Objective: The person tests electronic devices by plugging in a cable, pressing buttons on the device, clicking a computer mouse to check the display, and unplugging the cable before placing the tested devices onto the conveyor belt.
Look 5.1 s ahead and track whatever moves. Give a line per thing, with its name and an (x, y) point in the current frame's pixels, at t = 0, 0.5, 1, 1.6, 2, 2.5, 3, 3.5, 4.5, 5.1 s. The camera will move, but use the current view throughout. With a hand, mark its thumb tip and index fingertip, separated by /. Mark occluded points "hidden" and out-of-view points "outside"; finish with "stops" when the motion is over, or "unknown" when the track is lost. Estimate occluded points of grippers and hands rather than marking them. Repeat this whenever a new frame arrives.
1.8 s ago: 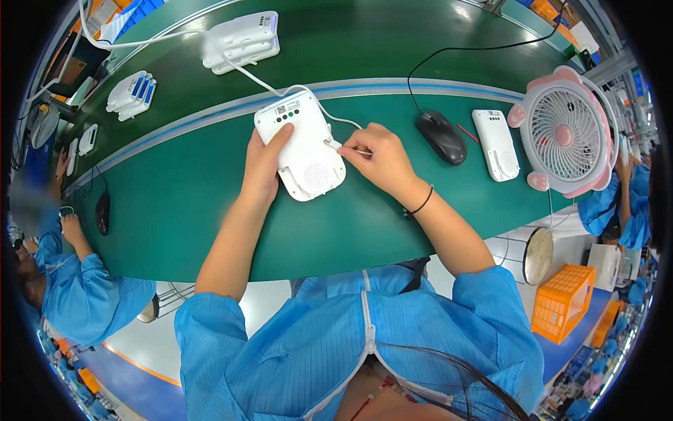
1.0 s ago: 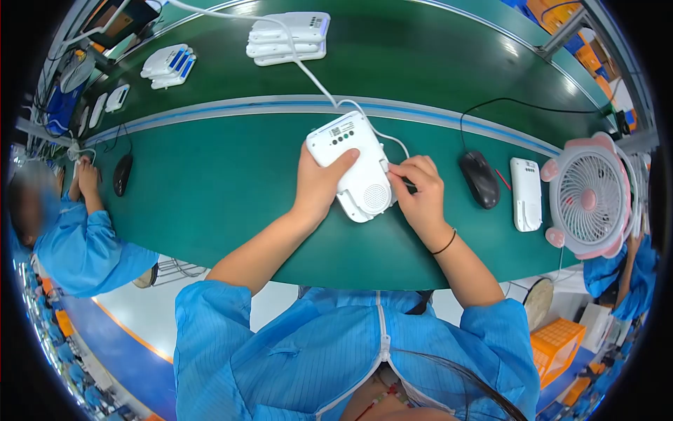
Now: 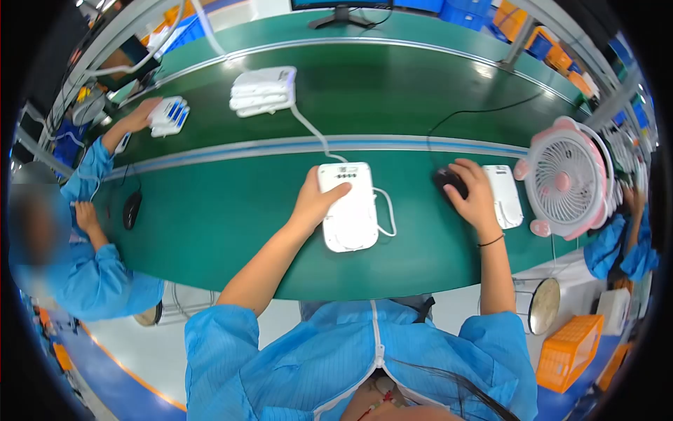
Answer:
white handheld electronic device: (349, 206) (344, 204) (343, 202) (343, 201) (342, 204) (340, 214) (343, 216) (350, 221) (365, 198) (352, 209)
left hand: (349, 185)/(333, 169) (337, 172)/(334, 164) (337, 171)/(336, 166) (334, 177)/(334, 164) (335, 177)/(336, 165) (338, 188)/(342, 175) (341, 185)/(344, 177) (360, 191)/(340, 176) (351, 179)/(348, 167) (343, 173)/(353, 171)

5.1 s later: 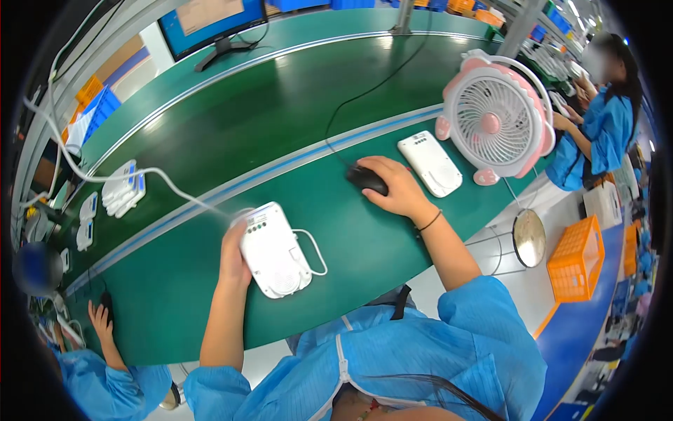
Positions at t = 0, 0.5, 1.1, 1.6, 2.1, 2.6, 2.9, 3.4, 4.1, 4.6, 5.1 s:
white handheld electronic device: (273, 249) (276, 248) (261, 239) (257, 229) (260, 219) (255, 262) (257, 259) (257, 259) (257, 259) (260, 259) (253, 261)
white handheld electronic device: (119, 182) (119, 182) (119, 182) (119, 182) (119, 182) (119, 182) (119, 182) (108, 195) (172, 276) (181, 276) (181, 276)
left hand: (244, 222)/(256, 214) (246, 219)/(257, 212) (252, 239)/(228, 216) (257, 242)/(237, 221) (258, 234)/(246, 210) (239, 263)/(211, 241) (133, 206)/(119, 173) (108, 216)/(101, 186) (193, 277)/(158, 274) (274, 254)/(248, 207) (251, 265)/(234, 230)

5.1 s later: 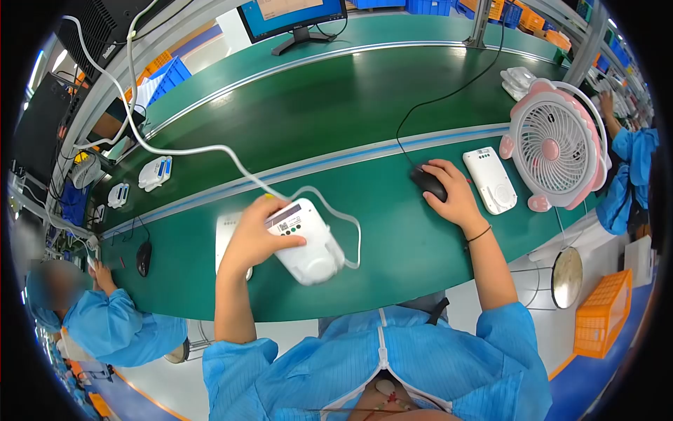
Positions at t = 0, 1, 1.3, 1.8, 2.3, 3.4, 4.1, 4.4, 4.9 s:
white handheld electronic device: (305, 242) (317, 213) (322, 211) (269, 234) (266, 229) (300, 231) (312, 224) (313, 225) (316, 205)
left hand: (303, 246)/(293, 209) (320, 227)/(307, 203) (320, 223)/(307, 202) (255, 208)/(293, 210) (261, 204)/(290, 203) (277, 199)/(297, 194) (293, 199)/(305, 192) (296, 199)/(307, 192) (287, 185)/(304, 178)
right hand: (428, 196)/(427, 169) (426, 194)/(422, 169) (426, 194)/(422, 169) (425, 194)/(421, 169) (427, 195)/(423, 170) (430, 201)/(424, 179) (431, 206)/(424, 183) (430, 204)/(423, 184) (439, 188)/(439, 178)

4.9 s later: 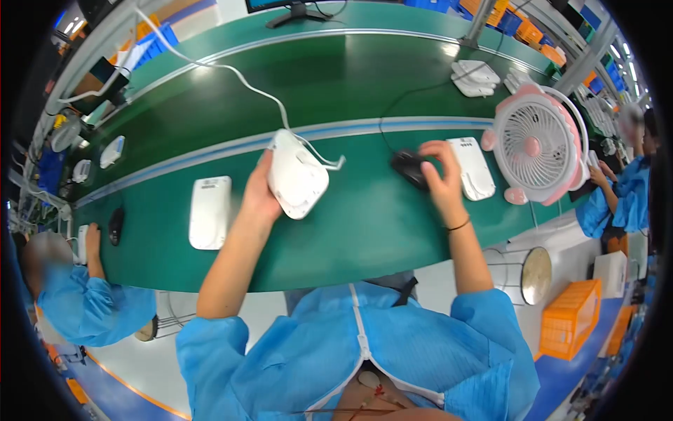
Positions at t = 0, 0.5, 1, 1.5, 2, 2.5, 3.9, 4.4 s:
white handheld electronic device: (297, 175) (322, 174) (273, 106) (195, 122) stops
white handheld electronic device: (210, 213) (210, 213) (212, 212) (213, 212) (275, 169) (296, 171) (306, 169) (307, 170)
white cable: (276, 100) (297, 105) (313, 134) (280, 136) (278, 123) (279, 117) stops
left hand: (270, 150)/(287, 146) (298, 156)/(317, 148) (273, 84)/(263, 87) (216, 217)/(194, 196) (268, 159)/(274, 153) (286, 154)/(268, 145) (300, 161)/(269, 145) (304, 162)/(273, 145)
right hand: (423, 165)/(423, 155) (370, 164)/(353, 173) (334, 167)/(334, 170) (329, 164)/(325, 164) (327, 163)/(327, 160) (329, 169)/(329, 165) (337, 171)/(338, 165) (334, 171)/(337, 167)

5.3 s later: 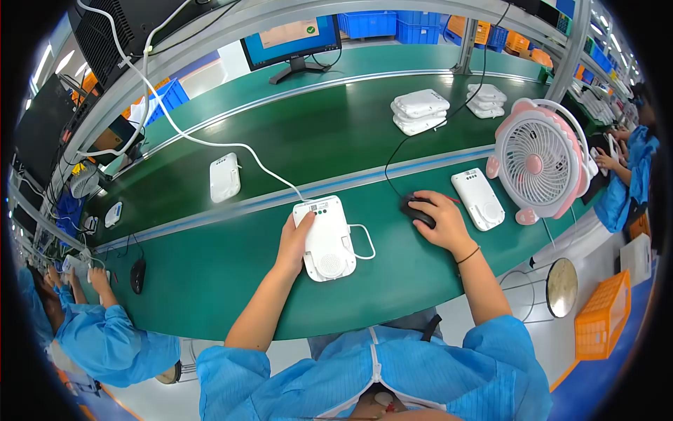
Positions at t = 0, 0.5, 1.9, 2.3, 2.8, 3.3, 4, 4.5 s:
white handheld electronic device: (325, 238) (325, 237) (321, 241) (320, 244) (322, 249) (323, 256) (322, 254) (320, 247)
left hand: (311, 213)/(313, 209) (310, 213)/(313, 208) (304, 219)/(306, 210) (306, 218)/(308, 211) (316, 222)/(306, 212) (326, 232)/(310, 216) (327, 230)/(308, 214) (319, 220)/(303, 209)

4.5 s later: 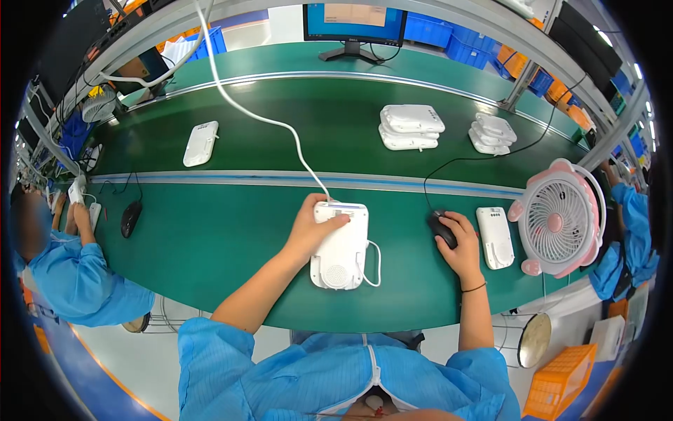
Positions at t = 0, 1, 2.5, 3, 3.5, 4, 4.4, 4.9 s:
white handheld electronic device: (340, 245) (355, 230) (382, 230) (392, 231) (402, 231) (411, 228) (418, 227) (424, 213)
black wired computer mouse: (442, 229) (446, 227) (464, 234) (469, 237) (474, 236) (480, 235) (484, 234) (490, 231)
left hand: (347, 217)/(331, 201) (359, 237)/(348, 215) (388, 231)/(373, 216) (397, 236)/(382, 219) (408, 234)/(392, 218) (416, 233)/(399, 218) (423, 230)/(410, 212) (427, 232)/(421, 206)
right hand: (440, 240)/(444, 221) (444, 237)/(448, 218) (463, 243)/(466, 225) (466, 247)/(470, 230) (472, 246)/(475, 230) (477, 244)/(481, 228) (482, 242)/(485, 226) (488, 240)/(491, 224)

